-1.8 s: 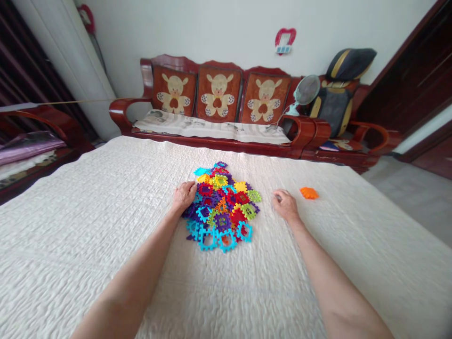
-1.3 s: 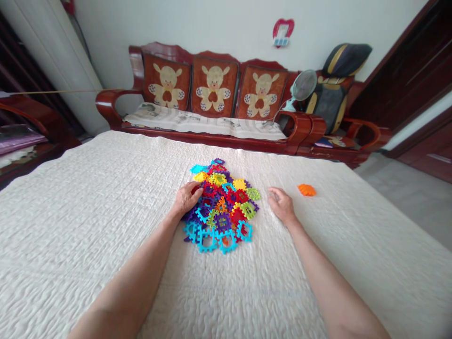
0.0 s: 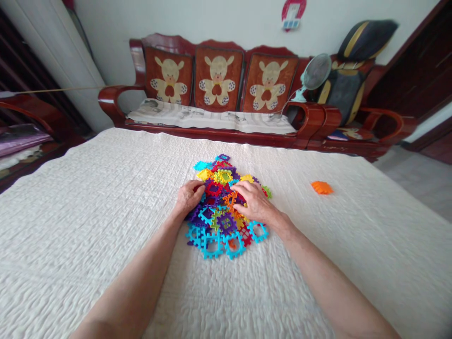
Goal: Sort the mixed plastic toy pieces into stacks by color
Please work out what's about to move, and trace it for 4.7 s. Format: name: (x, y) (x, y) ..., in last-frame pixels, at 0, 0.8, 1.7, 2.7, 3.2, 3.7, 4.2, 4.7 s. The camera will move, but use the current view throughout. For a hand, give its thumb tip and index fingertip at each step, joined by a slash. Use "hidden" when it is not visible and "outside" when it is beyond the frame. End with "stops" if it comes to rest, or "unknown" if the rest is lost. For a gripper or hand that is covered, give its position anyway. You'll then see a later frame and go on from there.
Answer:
orange square frame piece: hidden (232, 201) (237, 202) (282, 195) (295, 187) (324, 182) stops
right hand: (236, 205)/(230, 192) (248, 209)/(239, 206) (249, 218)/(244, 217) (284, 192)/(290, 185) (291, 190)/(299, 184) (320, 186)/(329, 181) (320, 186)/(330, 182) (315, 186)/(326, 182)

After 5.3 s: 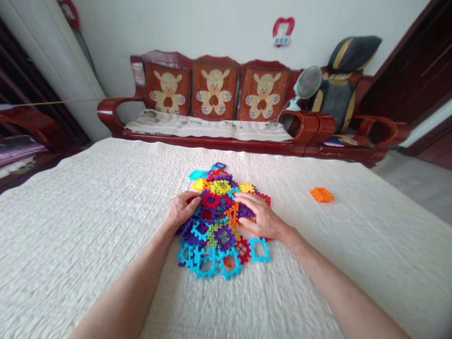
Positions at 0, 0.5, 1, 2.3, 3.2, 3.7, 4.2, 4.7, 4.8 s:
orange triangle piece: (249, 225) (249, 225) (249, 225) (286, 202) (300, 217) stops
orange triangle piece: hidden hidden hidden (214, 263) (214, 263) (212, 256) (212, 246) (271, 202) (275, 203)
left hand: (199, 198)/(202, 196) (198, 197)/(201, 195) (197, 197)/(201, 195) (191, 194)/(195, 188) (192, 195)/(196, 190) stops
right hand: (243, 216)/(235, 200) (247, 206)/(240, 196) (229, 197)/(224, 192) (287, 197)/(283, 192) (230, 257)/(221, 238) (229, 259)/(213, 249) (234, 241)/(219, 235) (281, 203)/(273, 197) (285, 202)/(277, 197)

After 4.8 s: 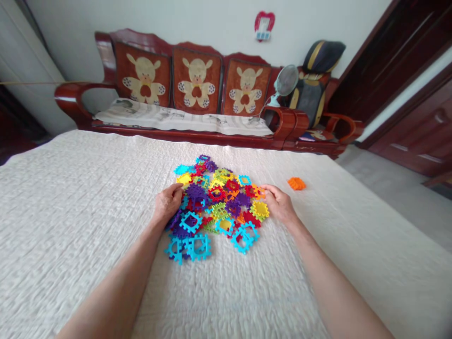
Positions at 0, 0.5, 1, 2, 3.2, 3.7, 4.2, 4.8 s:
orange triangle piece: (258, 192) (298, 205) (301, 209) (305, 216) stops
orange triangle piece: hidden (240, 218) (240, 218) (238, 209) (290, 202) (294, 209) stops
orange triangle piece: (232, 195) (232, 195) (232, 195) (232, 195) (232, 195) (231, 196) (230, 193) (305, 192)
right hand: (267, 191)/(260, 187) (302, 202)/(298, 202) (299, 207)/(294, 200) (243, 210)/(238, 210) (300, 198)/(291, 198) (235, 200)/(231, 193) (231, 194)/(230, 193) (312, 193)/(308, 190)

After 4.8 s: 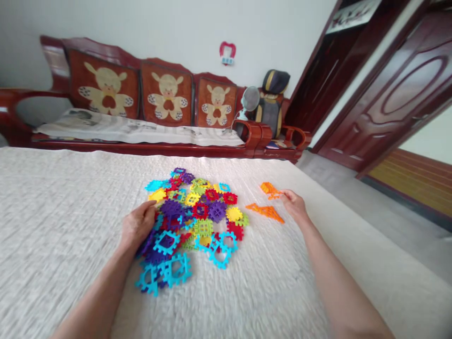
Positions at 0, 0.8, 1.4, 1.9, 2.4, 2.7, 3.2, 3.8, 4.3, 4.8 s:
orange triangle piece: (276, 216) (276, 216) (276, 216) (276, 216) (276, 216) (276, 216) (276, 216) (278, 217) (274, 215) (282, 193)
orange triangle piece: (274, 195) (275, 199) (282, 202) (276, 188) (271, 192) stops
left hand: (153, 207)/(156, 203) (153, 207)/(152, 205) (153, 207)/(153, 205) (153, 207)/(152, 205) (154, 207)/(154, 202) (213, 231)/(216, 222) (238, 240)/(240, 229) (250, 239)/(251, 235) (241, 231)/(243, 228) (242, 232)/(244, 230)
right hand: (279, 195)/(276, 193) (271, 201)/(276, 197) (287, 197)/(289, 197) (272, 193)/(276, 185) (266, 193)/(273, 186) (276, 192)/(280, 186) (279, 216)/(279, 206) (275, 220)/(272, 211) (277, 223)/(271, 211) (276, 194)/(282, 190)

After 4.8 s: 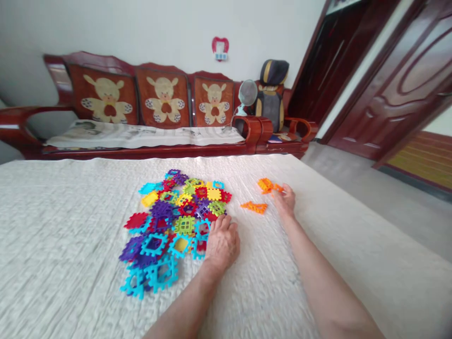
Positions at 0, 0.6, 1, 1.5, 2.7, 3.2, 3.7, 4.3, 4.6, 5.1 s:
orange triangle piece: (260, 208) (260, 208) (260, 208) (260, 208) (259, 207) (267, 206) (268, 209) (271, 188) (270, 190) (267, 191)
right hand: (271, 190)/(278, 185) (271, 191)/(276, 187) (265, 190)/(269, 187) (265, 189)/(272, 185) (259, 211)/(254, 200) (265, 210)/(268, 207) (272, 216)/(264, 205) (265, 194)/(275, 182) (264, 195)/(274, 184) (261, 195)/(262, 186)

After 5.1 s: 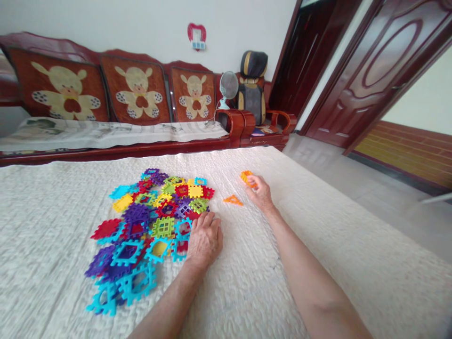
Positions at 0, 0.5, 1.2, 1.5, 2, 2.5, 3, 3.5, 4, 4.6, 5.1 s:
orange triangle piece: (233, 200) (235, 198) (243, 183) (253, 180) stops
red square window piece: (207, 192) (207, 192) (207, 192) (207, 192) (207, 192) (196, 199) (183, 208) (199, 211) (200, 209) (198, 212) (191, 210)
left hand: (217, 227)/(221, 223) (218, 226)/(221, 222) (217, 227)/(221, 222) (217, 227)/(221, 222) (218, 228)/(221, 225) (203, 232)/(206, 229) (181, 241)/(185, 238) (200, 232)/(203, 225) (197, 231)/(201, 217) (198, 232)/(202, 213) (193, 233)/(197, 211)
right hand: (246, 188)/(246, 180) (239, 202)/(228, 196) (237, 191)/(241, 180) (249, 186)/(256, 178) (236, 191)/(235, 181) (191, 188)/(188, 185) (185, 202)/(182, 197) (205, 198)/(201, 196) (200, 205)/(196, 203) (204, 194)/(199, 191) (186, 191)/(189, 193)

